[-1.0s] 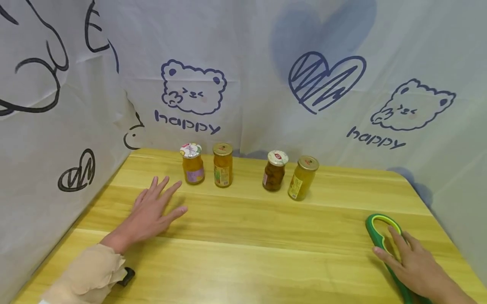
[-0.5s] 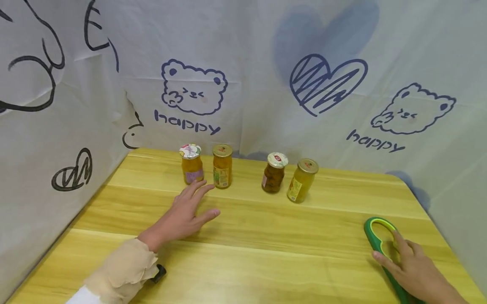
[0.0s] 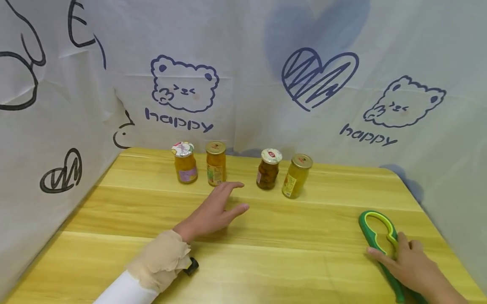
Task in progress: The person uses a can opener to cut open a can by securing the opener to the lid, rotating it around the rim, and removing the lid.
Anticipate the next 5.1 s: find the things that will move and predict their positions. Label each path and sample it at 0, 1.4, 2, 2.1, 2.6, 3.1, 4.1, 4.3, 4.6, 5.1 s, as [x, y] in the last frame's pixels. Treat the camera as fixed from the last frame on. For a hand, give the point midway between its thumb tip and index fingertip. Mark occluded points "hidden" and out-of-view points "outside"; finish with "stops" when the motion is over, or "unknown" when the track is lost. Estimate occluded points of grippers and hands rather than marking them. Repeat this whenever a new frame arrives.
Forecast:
green and yellow jar opener: [387, 251] [392, 253] [393, 254] [393, 254] [394, 254] [396, 248] [391, 216] [378, 211] [371, 207] [364, 205]
tall glass jar of yellow fruit: [296, 177] [296, 177] [298, 174] [298, 174] [303, 176] [317, 189] [341, 210] [343, 213] [346, 213] [350, 216]
gold jar lid with white underside: [302, 160] [302, 160] [302, 160] [302, 161] [308, 164] [323, 177] [348, 198] [351, 201] [356, 201] [360, 202]
left hand: [244, 193] [288, 178] [296, 171] [296, 171] [303, 173] [318, 185] [344, 203] [350, 207] [355, 208] [358, 212]
right hand: [378, 236] [383, 259] [388, 256] [387, 257] [386, 254] [397, 257] [392, 224] [382, 219] [374, 214] [371, 215]

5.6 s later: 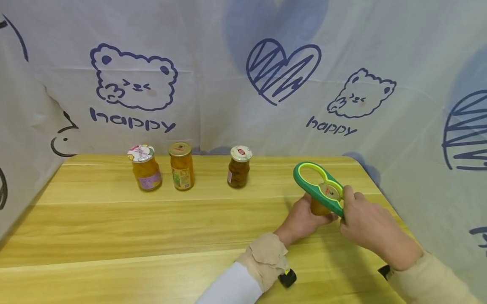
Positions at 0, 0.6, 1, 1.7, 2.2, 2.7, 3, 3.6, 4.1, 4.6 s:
right hand: [339, 205] [341, 205] [342, 206] [344, 205] [343, 205] [342, 203] [342, 201] [341, 198] [340, 196] [338, 195]

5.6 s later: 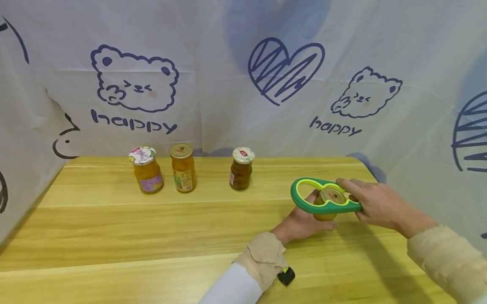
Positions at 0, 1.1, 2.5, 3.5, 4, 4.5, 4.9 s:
green and yellow jar opener: [336, 197] [338, 197] [337, 196] [341, 195] [345, 185] [361, 183] [365, 193]
gold jar lid with white underside: [333, 196] [335, 196] [334, 195] [340, 194] [342, 184] [353, 187] [362, 189]
right hand: [340, 194] [338, 190] [335, 184] [343, 183] [348, 185] [349, 191] [342, 212]

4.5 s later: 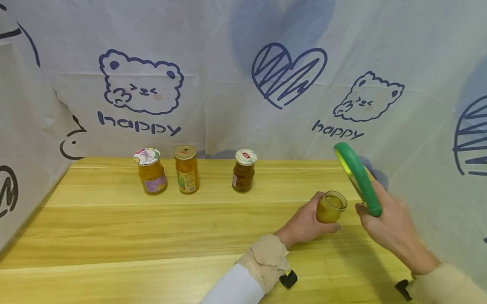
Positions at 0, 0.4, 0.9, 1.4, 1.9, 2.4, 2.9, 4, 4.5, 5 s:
green and yellow jar opener: [363, 186] [367, 196] [355, 210] [345, 220] [356, 221] [354, 222] [354, 225] [367, 225] [385, 221] [408, 220]
gold jar lid with white underside: [355, 190] [365, 193] [356, 206] [349, 216] [361, 217] [361, 220] [362, 223] [370, 227] [369, 227] [365, 232]
left hand: [331, 209] [332, 209] [329, 207] [328, 208] [326, 209] [313, 192] [337, 191] [360, 220] [364, 233] [360, 233]
right hand: [351, 194] [344, 215] [328, 228] [323, 238] [331, 239] [329, 240] [330, 242] [333, 246] [348, 238] [362, 225]

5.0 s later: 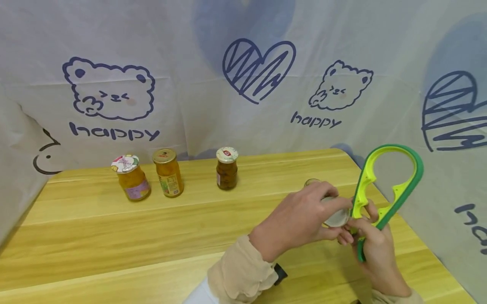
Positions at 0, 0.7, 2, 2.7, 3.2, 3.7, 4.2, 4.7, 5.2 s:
green and yellow jar opener: [381, 198] [389, 197] [384, 196] [379, 195] [378, 195] [376, 195] [367, 197] stops
gold jar lid with white underside: [336, 214] [328, 231] [325, 246] [317, 242] stops
left hand: [339, 216] [328, 232] [321, 246] [324, 249] [324, 236] [281, 193] [238, 154] [229, 153] [229, 159]
right hand: [341, 208] [347, 201] [343, 202] [339, 202] [339, 202] [338, 203] [333, 204] stops

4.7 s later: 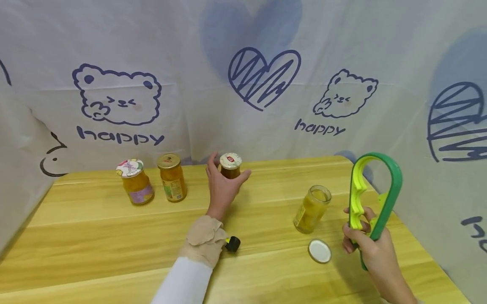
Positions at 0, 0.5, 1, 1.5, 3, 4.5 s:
green and yellow jar opener: [371, 207] [371, 207] [368, 207] [367, 207] [346, 210] [278, 208]
dark fruit jar with white lid: [230, 171] [230, 171] [232, 173] [240, 180] [271, 213] [267, 222]
left hand: [232, 159] [232, 164] [235, 169] [245, 178] [277, 211] [276, 222]
right hand: [336, 214] [336, 214] [334, 214] [334, 214] [323, 222] [293, 212]

